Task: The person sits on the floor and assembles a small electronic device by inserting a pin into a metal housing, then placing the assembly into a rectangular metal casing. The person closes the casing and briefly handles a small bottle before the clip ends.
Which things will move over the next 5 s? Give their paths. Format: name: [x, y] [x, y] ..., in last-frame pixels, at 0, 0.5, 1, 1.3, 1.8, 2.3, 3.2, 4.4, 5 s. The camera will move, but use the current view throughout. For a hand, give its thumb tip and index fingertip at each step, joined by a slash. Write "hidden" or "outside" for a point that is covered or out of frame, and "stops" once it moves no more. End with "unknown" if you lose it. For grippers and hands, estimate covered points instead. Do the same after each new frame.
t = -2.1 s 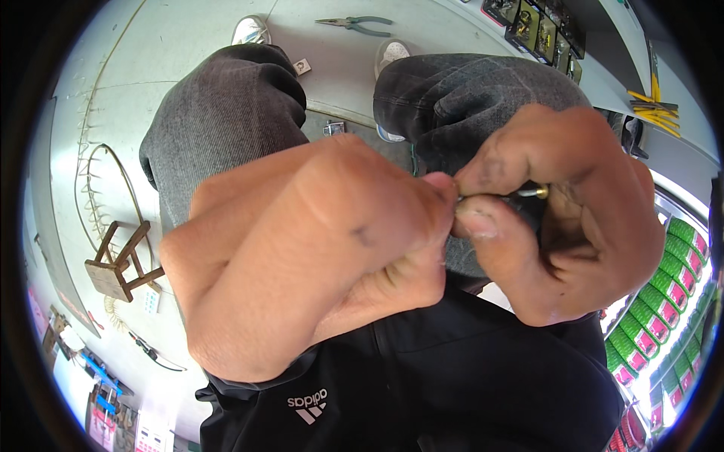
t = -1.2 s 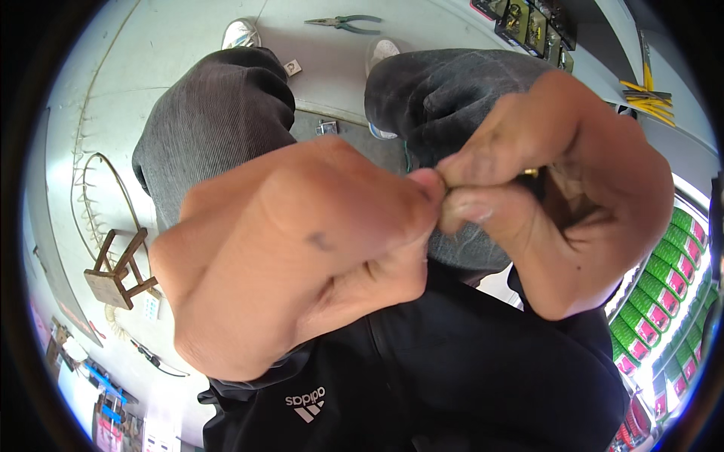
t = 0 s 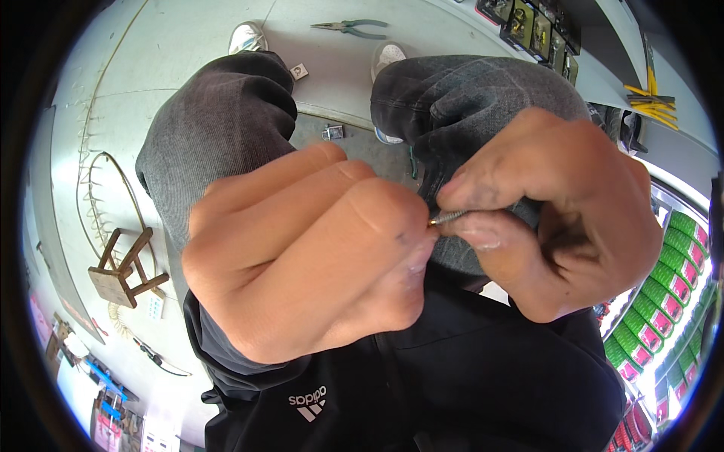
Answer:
thin spring pin with brass ends: [449, 216] [444, 207] [444, 211] [440, 210] [473, 216] [458, 242] [353, 201] [454, 295] [452, 298]
left hand: [424, 225]/[375, 200] [430, 214]/[393, 181] [422, 220]/[398, 196] [422, 215]/[405, 194] [465, 265]/[416, 190] [470, 313]/[401, 208] [386, 208]/[375, 172] [425, 290]/[399, 275] [446, 291]/[410, 277]
right hand: [464, 201]/[480, 176] [457, 188]/[478, 180] [458, 182]/[482, 184] [465, 186]/[465, 182] [511, 206]/[490, 204] [487, 238]/[478, 220] [452, 161]/[468, 131] [444, 274]/[462, 238] [443, 276]/[469, 250]

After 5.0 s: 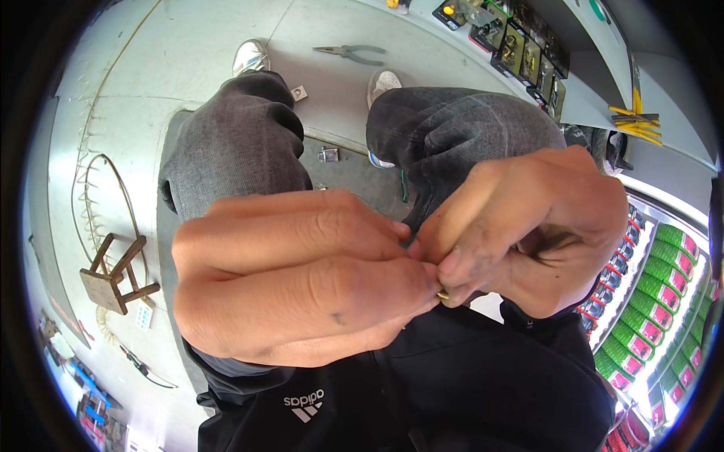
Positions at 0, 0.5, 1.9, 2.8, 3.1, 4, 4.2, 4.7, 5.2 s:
thin spring pin with brass ends: [442, 295] [435, 284] [560, 201] [538, 200] [529, 200] [474, 224] [468, 217] [468, 212] [465, 200]
silver metal lighter insert: [329, 155] [329, 155] [329, 155] [373, 98] [432, 227] [409, 230] [406, 214] [405, 219] [397, 226]
left hand: [437, 291]/[410, 277] [425, 288]/[405, 272] [322, 175]/[314, 152] [361, 107]/[364, 92] [431, 276]/[443, 180] [427, 250]/[431, 204] [424, 227]/[422, 193] [414, 194]/[410, 192] [394, 171]/[413, 200]
right hand: [435, 279]/[455, 257] [435, 266]/[452, 244] [592, 192]/[596, 171] [563, 176]/[566, 142] [503, 203]/[558, 148] [466, 216]/[487, 203] [461, 207]/[479, 195] [450, 202]/[470, 192] [448, 204]/[469, 182]

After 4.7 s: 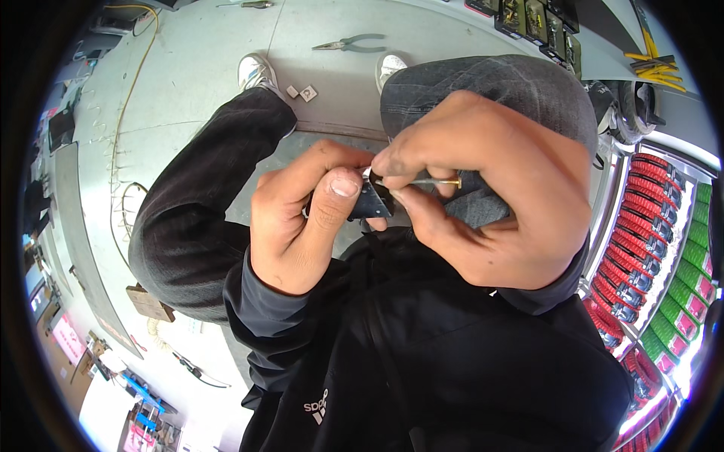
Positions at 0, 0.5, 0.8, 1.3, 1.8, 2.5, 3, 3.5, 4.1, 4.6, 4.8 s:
thin spring pin with brass ends: [423, 182] [419, 169] [403, 179] [387, 172] [377, 183] [384, 187] [378, 192] [375, 198] hidden hidden hidden
silver metal lighter insert: [364, 200] [358, 208] [355, 212] [351, 212] [356, 218] [363, 223] [341, 216] [349, 216] [365, 207] [378, 214] [385, 216]
left hand: [357, 173]/[375, 171] [333, 153]/[385, 179] [326, 151]/[389, 177] [299, 148]/[380, 185] [306, 158]/[378, 173] [324, 183]/[381, 181] [389, 236]/[382, 178] [415, 249]/[369, 179] [388, 213]/[361, 171] [401, 203]/[374, 174] [405, 198]/[384, 174]
right hand: [410, 174]/[406, 158] [412, 177]/[404, 147] [409, 185]/[394, 139] [425, 175]/[412, 139] [406, 183]/[390, 166] [412, 186]/[405, 173] [400, 192]/[399, 174] [403, 188]/[401, 179] [398, 186]/[411, 182] [402, 188]/[422, 188] [414, 190]/[434, 191]

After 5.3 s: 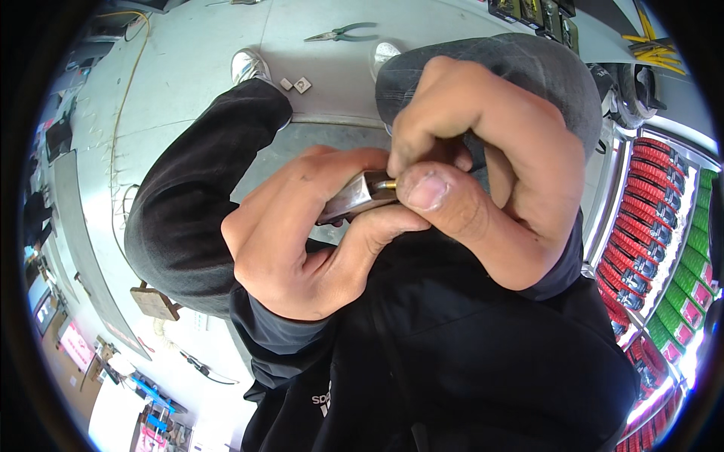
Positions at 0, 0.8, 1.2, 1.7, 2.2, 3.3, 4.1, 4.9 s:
thin spring pin with brass ends: [386, 184] [390, 185] [384, 196] [390, 200] [393, 194] hidden hidden hidden
silver metal lighter insert: [354, 197] [358, 198] [356, 207] [357, 212] [363, 208] [378, 177] [339, 134] [358, 184]
left hand: [427, 211]/[363, 153] [433, 252]/[364, 155] [435, 258]/[367, 170] [444, 280]/[377, 183] [439, 250]/[376, 173] [342, 166]/[348, 119] [329, 143]/[293, 85] [346, 216]/[249, 128]
right hand: [408, 189]/[413, 160] [431, 183]/[414, 158] [422, 186]/[412, 163] [416, 187]/[417, 168] [423, 189]/[419, 167] [405, 152]/[420, 157] [387, 133]/[396, 148] [382, 145]/[384, 169]

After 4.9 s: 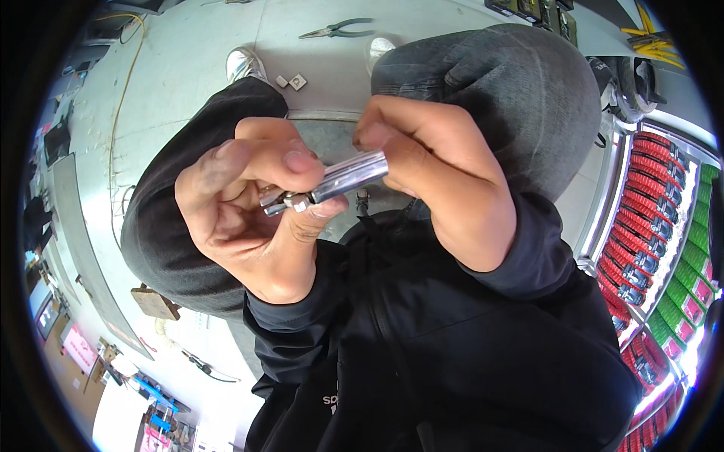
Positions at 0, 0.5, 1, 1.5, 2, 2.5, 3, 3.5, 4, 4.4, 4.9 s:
thin spring pin with brass ends: hidden [342, 163] hidden hidden hidden [348, 140] hidden hidden hidden [353, 176] hidden
silver metal lighter insert: [337, 181] [287, 165] [328, 176] [314, 156] [328, 167] [310, 157] [325, 166] [334, 159] [329, 161] [323, 168] [323, 166]
left hand: [330, 213]/[225, 131] [272, 208]/[189, 140] [313, 224]/[248, 184] [332, 170]/[245, 105] [346, 172]/[273, 124] [344, 183]/[239, 102] [349, 183]/[268, 111] [321, 178]/[298, 167] [335, 175]/[279, 148] [352, 189]/[257, 119] [325, 175]/[254, 148]
right hand: [364, 140]/[368, 165] [361, 162]/[367, 156] [363, 147]/[370, 153] [362, 132]/[367, 137] [367, 131]/[377, 167] [369, 149]/[370, 132] [378, 155]/[384, 152] [371, 161]/[382, 172] [374, 146]/[385, 182] [381, 171]/[373, 158] [367, 165]/[375, 170]

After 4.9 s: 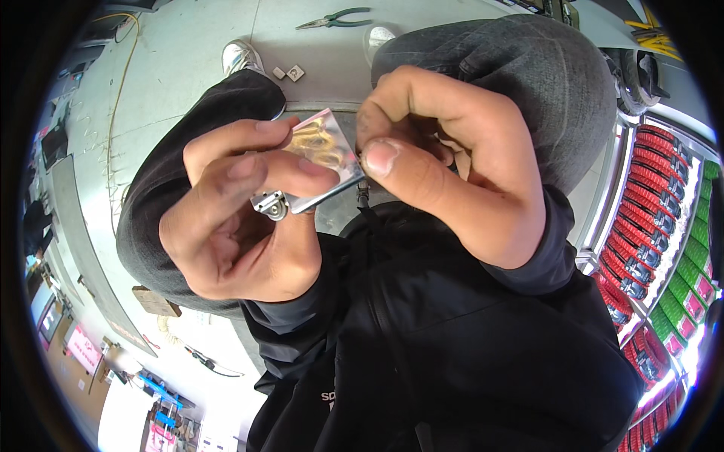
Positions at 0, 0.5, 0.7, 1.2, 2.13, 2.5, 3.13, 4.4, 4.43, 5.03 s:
silver metal lighter insert: [319, 156] [341, 157] [351, 158] [309, 158] [343, 166] [345, 165] [329, 155] [370, 198] [382, 199] [258, 92]
left hand: [323, 166]/[240, 138] [323, 183]/[316, 177] [335, 186]/[338, 183] [349, 172]/[247, 100] [322, 166]/[286, 147] [350, 170]/[273, 114] [344, 176]/[285, 102] [382, 225]/[374, 232] [390, 231]/[385, 242] [221, 73]/[222, 56]
right hand: [368, 154]/[376, 160] [373, 134]/[374, 162] [374, 130]/[347, 152] [386, 156]/[385, 141] [375, 135]/[372, 166] [394, 122]/[389, 158] [388, 141]/[386, 127] [408, 198]/[406, 199] [416, 207]/[416, 205] [460, 2]/[439, 10]

